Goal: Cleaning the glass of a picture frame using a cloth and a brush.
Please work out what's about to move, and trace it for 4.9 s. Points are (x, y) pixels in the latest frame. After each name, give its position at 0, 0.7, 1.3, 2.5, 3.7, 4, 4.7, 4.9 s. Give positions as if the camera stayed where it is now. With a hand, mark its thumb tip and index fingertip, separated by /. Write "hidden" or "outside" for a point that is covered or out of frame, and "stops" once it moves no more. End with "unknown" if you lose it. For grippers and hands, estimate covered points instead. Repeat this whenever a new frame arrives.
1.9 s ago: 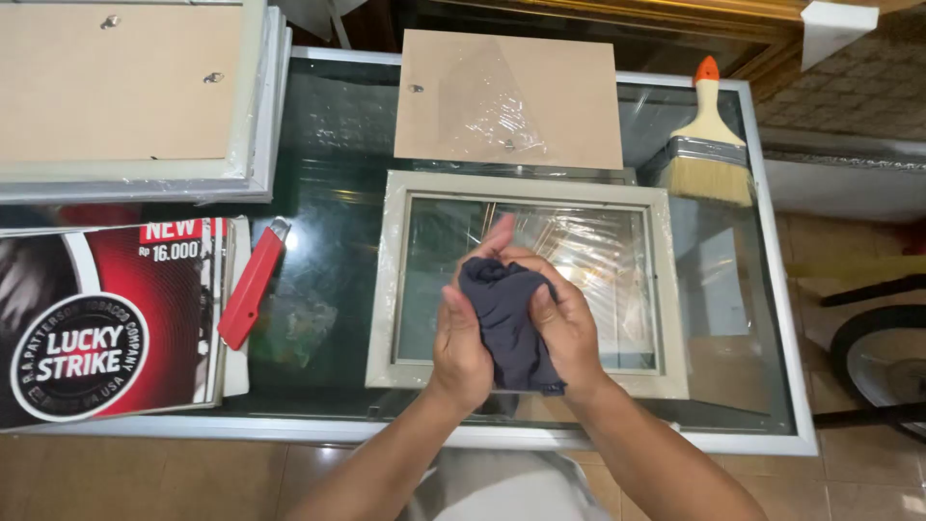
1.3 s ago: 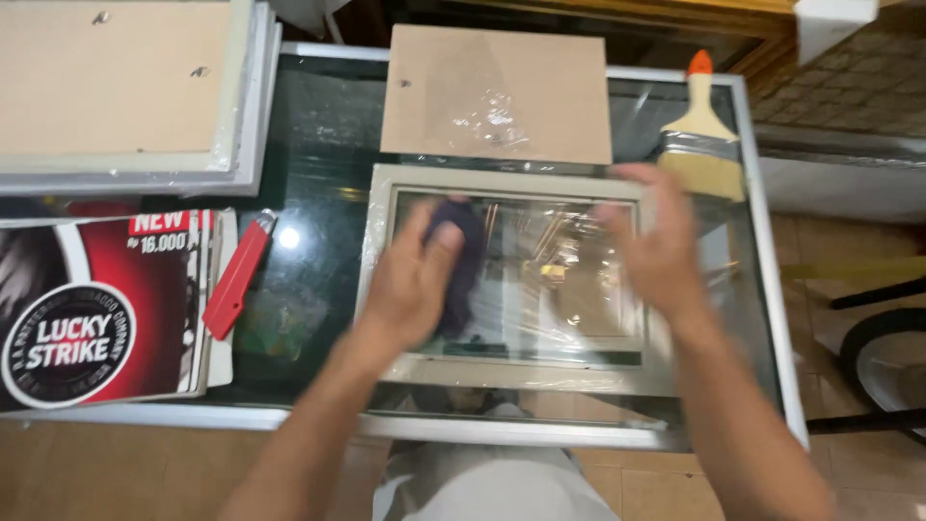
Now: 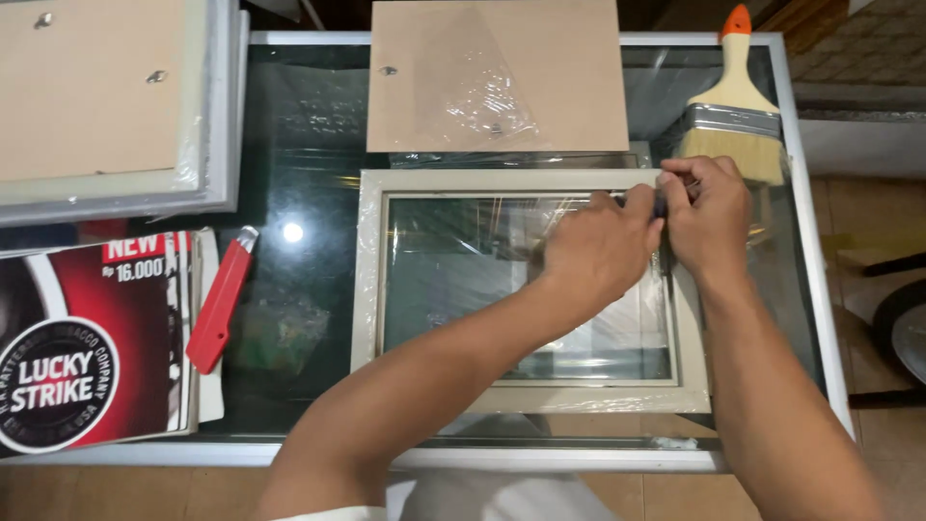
dark navy cloth: (651, 207) (454, 220) (645, 222) (437, 335) (530, 313) (404, 303) (626, 278) (515, 284)
left hand: (662, 219)/(623, 206) (464, 229)/(428, 234) (648, 241)/(621, 214) (421, 361)/(437, 371) (511, 335)/(529, 347) (385, 321)/(396, 335) (618, 294)/(620, 311) (505, 303)/(509, 318)

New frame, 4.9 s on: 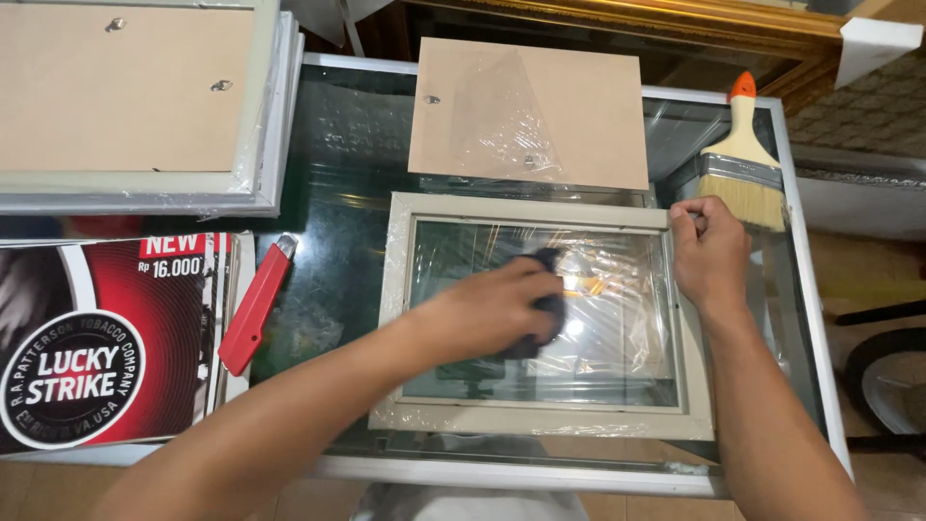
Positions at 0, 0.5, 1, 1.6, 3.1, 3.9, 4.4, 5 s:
dark navy cloth: (540, 304) (510, 290) (654, 283) (450, 309) (640, 276) (453, 290) (662, 288) (459, 310)
left hand: (528, 322)/(532, 337) (501, 298)/(505, 315) (642, 301)/(650, 314) (429, 316)/(445, 330) (637, 278)/(637, 293) (429, 296)/(449, 311) (658, 309)/(660, 319) (439, 318)/(453, 338)

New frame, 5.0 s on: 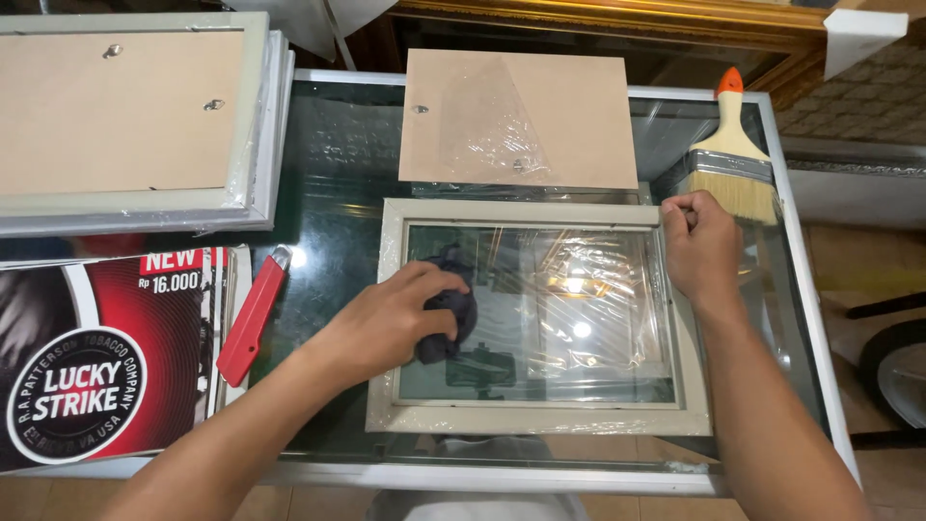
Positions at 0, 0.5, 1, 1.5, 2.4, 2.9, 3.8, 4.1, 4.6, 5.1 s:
dark navy cloth: (449, 308) (650, 293) (462, 337) (623, 336) (473, 335) (662, 306) (620, 290) (646, 292) (444, 297) (653, 270)
left hand: (428, 316)/(443, 335) (643, 313)/(650, 323) (446, 351)/(456, 366) (616, 357)/(621, 370) (464, 348)/(473, 364) (655, 322)/(657, 336) (612, 307)/(617, 320) (632, 307)/(636, 318) (429, 299)/(448, 316) (645, 278)/(644, 292)

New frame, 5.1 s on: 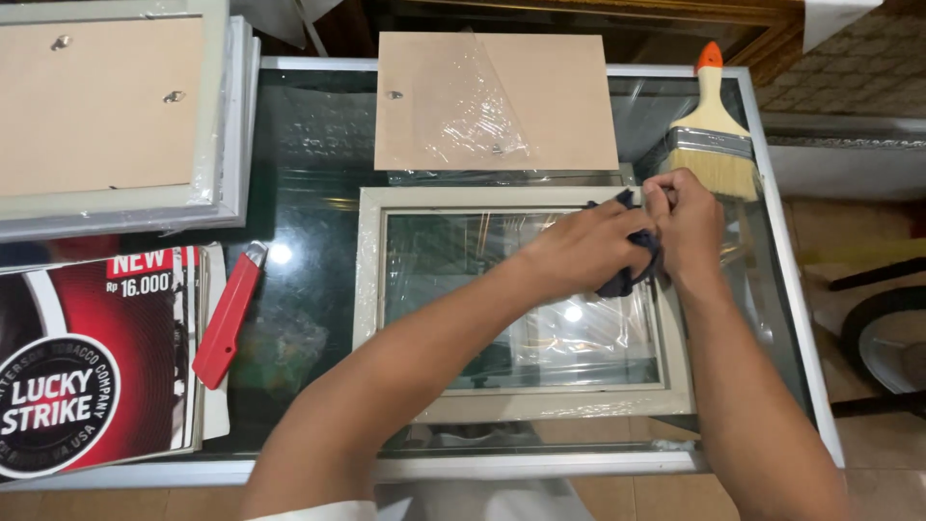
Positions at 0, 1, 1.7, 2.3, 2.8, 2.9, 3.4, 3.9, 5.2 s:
dark navy cloth: (632, 252) (416, 290) (647, 331) (428, 311) (636, 285) (638, 281) (627, 244) (622, 258) (396, 240)
left hand: (625, 260)/(624, 274) (408, 300)/(408, 315) (653, 359)/(647, 367) (412, 327)/(428, 342) (629, 302)/(645, 305) (618, 292)/(648, 286) (637, 273)/(610, 259) (568, 223)/(580, 225) (391, 192)/(379, 200)
right hand: (651, 194)/(649, 187) (648, 194)/(645, 190) (652, 195)/(649, 195) (650, 193)/(648, 194) (648, 193)/(645, 191) (643, 195)/(642, 190) (643, 267)/(638, 191) (635, 297)/(643, 224) (389, 250)/(409, 225)

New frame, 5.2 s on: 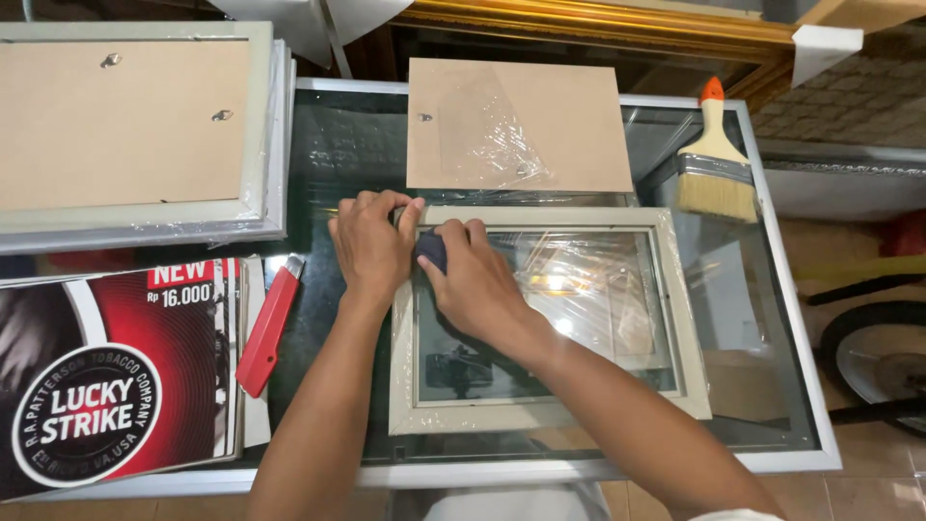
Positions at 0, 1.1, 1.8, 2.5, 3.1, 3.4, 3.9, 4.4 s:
dark navy cloth: (430, 250) (459, 258) (426, 254) (665, 359) (544, 331) (602, 325) (608, 288) (448, 305)
right hand: (425, 260)/(441, 236) (446, 279)/(464, 243) (442, 277)/(422, 236) (664, 376)/(666, 345) (534, 358)/(551, 322) (589, 347)/(616, 316) (603, 303)/(623, 280) (442, 331)/(458, 294)

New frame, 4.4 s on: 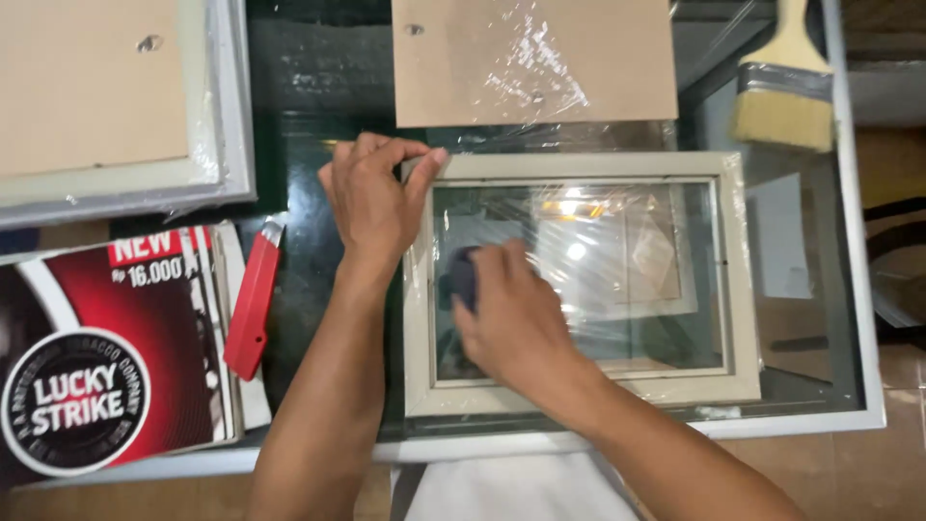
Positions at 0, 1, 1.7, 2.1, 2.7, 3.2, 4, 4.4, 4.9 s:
dark navy cloth: (464, 276) (448, 299) (497, 239) (648, 218) (699, 361) (502, 361) (555, 289) (540, 257) (698, 257)
left hand: (442, 162)/(431, 160) (433, 162)/(420, 164) (431, 160)/(418, 167) stops
right hand: (458, 307)/(475, 262) (453, 330)/(450, 285) (491, 257)/(500, 226) (649, 228)/(684, 185) (705, 380)/(684, 342) (537, 389)/(488, 355) (552, 321)/(555, 274) (525, 271)/(547, 247) (687, 261)/(725, 249)

